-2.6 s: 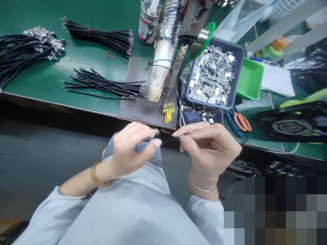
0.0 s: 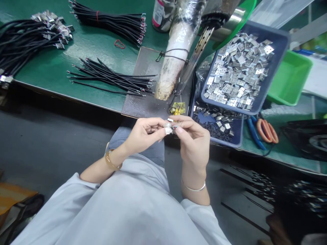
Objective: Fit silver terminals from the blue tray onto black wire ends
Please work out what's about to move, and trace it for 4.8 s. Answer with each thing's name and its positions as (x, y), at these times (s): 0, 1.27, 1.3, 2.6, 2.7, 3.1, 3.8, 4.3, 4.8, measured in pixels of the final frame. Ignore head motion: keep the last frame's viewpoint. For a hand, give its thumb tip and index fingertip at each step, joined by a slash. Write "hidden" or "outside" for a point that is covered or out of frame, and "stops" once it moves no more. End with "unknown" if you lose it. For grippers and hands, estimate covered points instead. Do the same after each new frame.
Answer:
black wire: (148, 129) (147, 128) (147, 128) (150, 114) (150, 113) (150, 112) (151, 115) (152, 118) (146, 124)
silver USB terminal: (173, 125) (171, 123) (171, 123) (169, 109) (170, 108) (171, 107) (170, 110) (173, 116) (172, 122)
thin silver solder wire: hidden hidden hidden hidden hidden (175, 114) hidden hidden (189, 102)
left hand: (180, 135)/(170, 134) (176, 131)/(167, 130) (176, 131)/(167, 131) (171, 113)/(165, 118) (173, 112)/(166, 117) (168, 111)/(166, 117) (166, 113)/(163, 121) (166, 118)/(168, 123) (165, 122)/(166, 128)
right hand: (172, 126)/(171, 129) (177, 127)/(178, 129) (177, 127)/(178, 129) (170, 118)/(170, 120) (171, 116)/(170, 119) (171, 117)/(171, 120) (170, 114)/(171, 120) (176, 116)/(179, 120) (189, 121)/(187, 120)

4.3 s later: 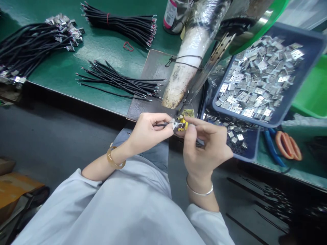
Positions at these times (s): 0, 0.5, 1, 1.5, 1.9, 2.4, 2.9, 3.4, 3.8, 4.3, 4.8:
black wire: (157, 125) (152, 130) (152, 125) (151, 126) (151, 126) (118, 117) outside (10, 42) stops
black wire: hidden hidden hidden hidden hidden (102, 94) (102, 94) (107, 93) (72, 97) (139, 136) (158, 140)
silver USB terminal: (180, 125) (182, 130) (177, 121) (180, 117) (176, 120) (139, 108) (28, 18) (36, 19) stops
thin silver solder wire: hidden (199, 112) hidden hidden hidden hidden (226, 105) (222, 115) (219, 121) (217, 127) hidden
left hand: (172, 126)/(174, 132) (171, 131)/(172, 137) (169, 124)/(171, 130) (169, 118)/(174, 124) (167, 122)/(171, 127) (127, 111)/(131, 115) (31, 6)/(44, 17) (128, 96)/(129, 97) (117, 94)/(130, 89) (168, 131)/(163, 131) (196, 142)/(176, 141)
right hand: (184, 125)/(187, 130) (198, 132)/(197, 131) (177, 128)/(177, 131) (179, 122)/(178, 126) (177, 126)/(177, 129) unknown

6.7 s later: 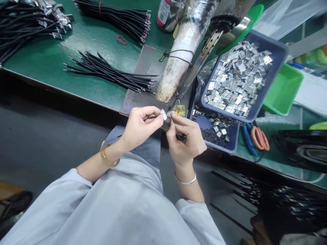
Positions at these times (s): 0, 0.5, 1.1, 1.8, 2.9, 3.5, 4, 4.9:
black wire: (147, 118) (149, 114) (150, 121) (149, 112) (149, 114) (145, 129) (140, 139) (149, 129)
small metal connector: (169, 114) (170, 111) (171, 116) (171, 113) (170, 114) (172, 124) (169, 140) (176, 124)
thin silver solder wire: (171, 118) (170, 117) (174, 116) (173, 117) (172, 116) (190, 113) (209, 109) (208, 97)
left hand: (168, 117)/(165, 122) (167, 114)/(166, 120) (166, 119)/(169, 125) (167, 114)/(168, 120) (166, 117)/(166, 124) (167, 128)/(161, 130) (159, 144)/(157, 144) (172, 132)/(166, 129)
right hand: (170, 124)/(169, 129) (169, 120)/(169, 128) (174, 121)/(174, 122) (172, 120)/(173, 125) (170, 118)/(171, 125) (185, 128)/(184, 131) (220, 144)/(209, 147) (219, 125)/(219, 128)

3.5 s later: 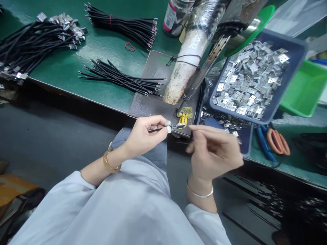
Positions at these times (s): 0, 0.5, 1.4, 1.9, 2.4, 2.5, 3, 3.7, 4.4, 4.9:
black wire: (153, 130) (148, 140) (157, 131) (159, 135) (157, 135) (157, 136) (155, 132) (157, 116) (160, 120) (148, 139)
small metal connector: (180, 126) (177, 141) (184, 126) (187, 131) (187, 129) (185, 130) (182, 128) (178, 116) (179, 119) hidden
thin silver solder wire: (199, 115) (219, 111) (217, 98) (193, 117) (189, 117) (190, 118) (196, 123) (180, 119) (181, 119) (185, 120)
left hand: (175, 130)/(169, 132) (168, 145)/(165, 145) (181, 133)/(174, 131) (176, 134)/(175, 137) (175, 134)/(175, 138) (176, 136)/(176, 140) (179, 133)/(175, 135) (172, 116)/(173, 123) (171, 120)/(174, 126) (162, 164)/(158, 172)
right hand: (193, 130)/(192, 132) (231, 146)/(220, 149) (230, 127)/(230, 130) (192, 131)/(188, 130) (186, 130)/(180, 136) (184, 130)/(181, 138) (205, 138)/(211, 128) (181, 122)/(181, 125) (183, 123)/(182, 128) (177, 135)/(181, 142)

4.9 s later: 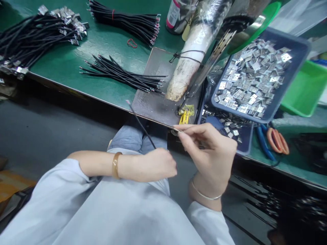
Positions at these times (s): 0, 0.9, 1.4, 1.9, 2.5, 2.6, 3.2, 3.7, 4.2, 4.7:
black wire: (148, 136) (154, 146) (136, 130) (144, 128) (159, 128) (158, 130) (154, 127) (157, 121) (157, 114) (157, 110)
silver USB terminal: hidden hidden hidden hidden (183, 124) (182, 123) (180, 123) (184, 120) (181, 113) (180, 108)
thin silver solder wire: (187, 117) (197, 120) (209, 87) (216, 70) hidden hidden hidden hidden (195, 106) hidden
left hand: (162, 161)/(158, 170) (183, 150)/(171, 164) (157, 129)/(156, 129) (169, 132)/(160, 128) (193, 133)/(176, 131) (187, 131)/(177, 132) (183, 125)/(174, 131) (181, 124)/(175, 125) (179, 116)/(176, 119) (173, 111)/(175, 115)
right hand: (179, 132)/(183, 139) (183, 148)/(182, 157) (268, 102)/(268, 103) (263, 82)/(262, 94) (182, 128)/(180, 127) (181, 127)/(180, 127) (180, 128)/(179, 129) (190, 127)/(190, 126) (181, 121)/(180, 128) (181, 117)/(179, 124)

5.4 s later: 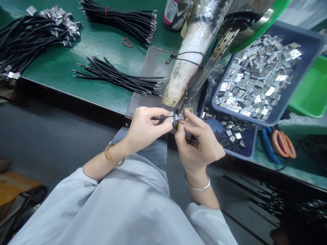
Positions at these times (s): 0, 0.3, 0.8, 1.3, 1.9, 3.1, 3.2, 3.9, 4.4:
black wire: (156, 119) (156, 118) (155, 120) (155, 118) (156, 120) (151, 136) (150, 133) (154, 125) (155, 122)
silver USB terminal: (180, 117) (178, 116) (178, 118) (178, 118) (179, 118) (180, 141) (177, 137) (177, 121) (182, 115)
thin silver solder wire: hidden hidden hidden hidden hidden (195, 126) (213, 141) hidden hidden
left hand: (172, 119)/(177, 122) (171, 120)/(176, 121) (169, 121)/(175, 122) (169, 121)/(176, 121) (169, 120)/(175, 123) (170, 142)/(168, 146) (168, 138)/(168, 142) (168, 121)/(171, 126) (171, 116)/(174, 120)
right hand: (179, 124)/(179, 129) (177, 121)/(177, 126) (178, 122)/(178, 128) (178, 124)/(179, 131) (176, 121)/(177, 127) (186, 137)/(181, 140) (220, 143)/(222, 137) (177, 126)/(178, 128) (181, 124)/(179, 125)

